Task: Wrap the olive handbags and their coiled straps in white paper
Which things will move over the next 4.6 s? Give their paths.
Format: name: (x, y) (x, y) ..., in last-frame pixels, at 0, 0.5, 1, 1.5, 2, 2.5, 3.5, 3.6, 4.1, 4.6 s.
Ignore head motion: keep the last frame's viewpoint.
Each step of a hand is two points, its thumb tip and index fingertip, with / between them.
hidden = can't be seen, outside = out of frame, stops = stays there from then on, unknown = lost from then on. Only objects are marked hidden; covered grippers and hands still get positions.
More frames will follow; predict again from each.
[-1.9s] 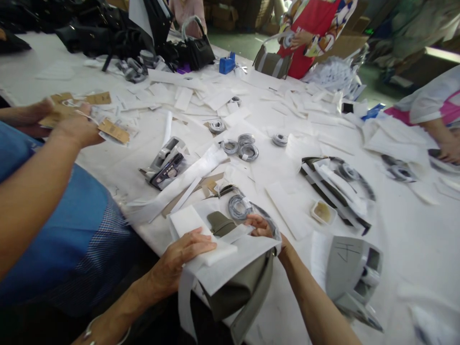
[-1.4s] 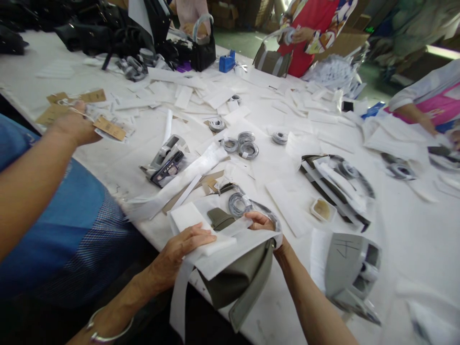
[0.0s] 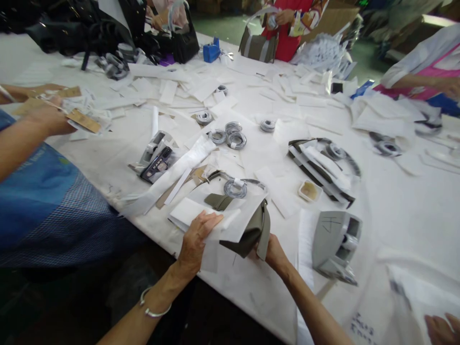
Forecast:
white paper strip: (211, 255) (269, 238) (262, 241) (258, 223) (256, 228) (259, 224) (257, 229) (257, 227) stops
left hand: (216, 232)/(221, 218) (242, 245)/(254, 239) (240, 247)/(252, 241) (242, 259)/(252, 244) (246, 257)/(253, 248) (246, 254)/(256, 248) (247, 250)/(254, 247) (246, 251)/(253, 248) (245, 245)/(245, 248) (240, 263)/(252, 256)
right hand: (251, 243)/(254, 246) (253, 256)/(254, 260) (239, 276)/(243, 286) (250, 253)/(249, 244) (244, 288)/(243, 276) (243, 272)/(240, 275) (245, 270)/(245, 278) (250, 258)/(250, 265) (250, 245)/(251, 249) (249, 241)/(253, 243)

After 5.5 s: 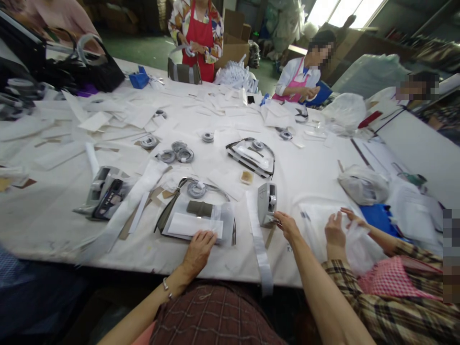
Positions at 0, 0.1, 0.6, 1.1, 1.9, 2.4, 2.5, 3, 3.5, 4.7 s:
white paper strip: (216, 217) (217, 218) (217, 218) (211, 222) (198, 221) (204, 234) (207, 230) (202, 224) stops
left hand: (207, 245)/(218, 236) (207, 245)/(218, 236) (208, 246)/(218, 236) (210, 247)/(218, 236) (212, 247)/(218, 236) (212, 246)/(219, 235) (211, 247)/(219, 235) (212, 247)/(219, 237) (162, 224)/(160, 216) (175, 243)/(167, 222)

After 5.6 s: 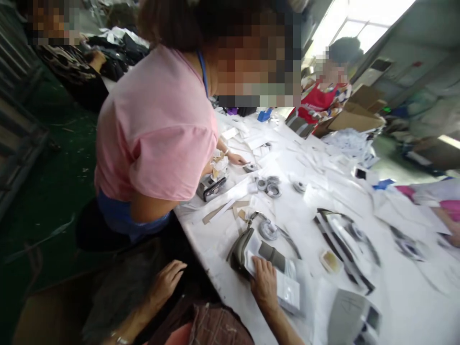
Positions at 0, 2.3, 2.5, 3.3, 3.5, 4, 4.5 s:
olive handbag with white padding: (267, 268) hidden hidden (267, 261) (265, 262) (267, 260) (267, 255)
white foam rod: hidden (147, 260) (152, 260) outside outside (204, 272) (250, 277)
left hand: (183, 270)/(190, 268) (148, 281)/(147, 273) (149, 278)/(148, 271) (137, 310)/(138, 302) (195, 299)/(202, 285) (245, 272)/(255, 272) (246, 276)/(254, 278)

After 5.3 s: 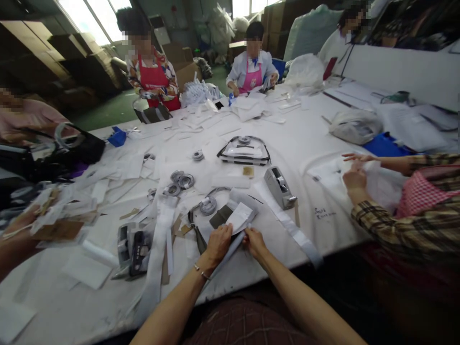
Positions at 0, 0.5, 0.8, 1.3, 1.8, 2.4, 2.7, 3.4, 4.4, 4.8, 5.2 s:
white foam rod: (229, 252) (212, 274) (228, 261) (220, 257) (224, 267) (234, 245) (231, 248) (225, 259) hidden hidden hidden
left hand: (224, 235)/(231, 225) (222, 235)/(229, 225) (226, 236)/(232, 227) (224, 237)/(231, 228) (223, 238)/(230, 228) (225, 239)/(232, 228) (225, 238)/(232, 229) (221, 249)/(233, 229) (228, 262)/(232, 245) (227, 256)/(229, 243) (227, 250)/(229, 249)
right hand: (240, 226)/(245, 231) (234, 232)/(239, 236) (243, 220)/(246, 221) (240, 227)/(240, 232) (229, 246)/(229, 249) (241, 227)/(243, 228) (235, 236)/(237, 238) (228, 245)/(230, 247) (231, 244)/(233, 249) (225, 236)/(229, 245) (229, 237)/(232, 243)

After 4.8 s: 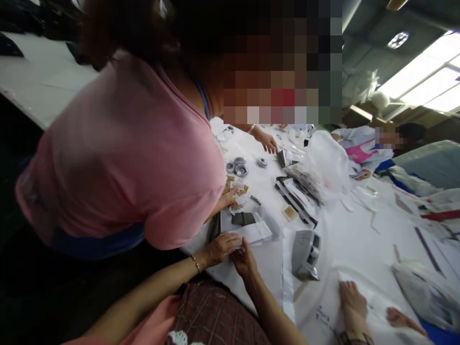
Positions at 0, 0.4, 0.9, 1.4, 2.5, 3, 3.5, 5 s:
right hand: (242, 235)/(237, 243) (240, 239)/(240, 245) (243, 246)/(243, 250) (267, 229)/(268, 231) (268, 226)/(267, 222) (237, 255)/(233, 237) (238, 248)/(236, 233) (264, 272)/(271, 270)

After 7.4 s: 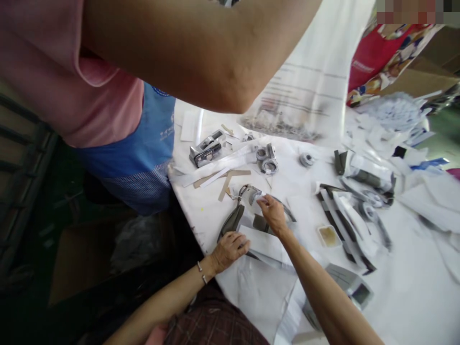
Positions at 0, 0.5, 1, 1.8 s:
olive handbag with white padding: (259, 236) (265, 236) (267, 237) (268, 238)
translucent white paper strip: (253, 203) (255, 226) (252, 228) (251, 228)
right hand: (259, 200)/(259, 201) (256, 247)/(251, 243) (261, 266)/(257, 262) (232, 271)/(239, 282)

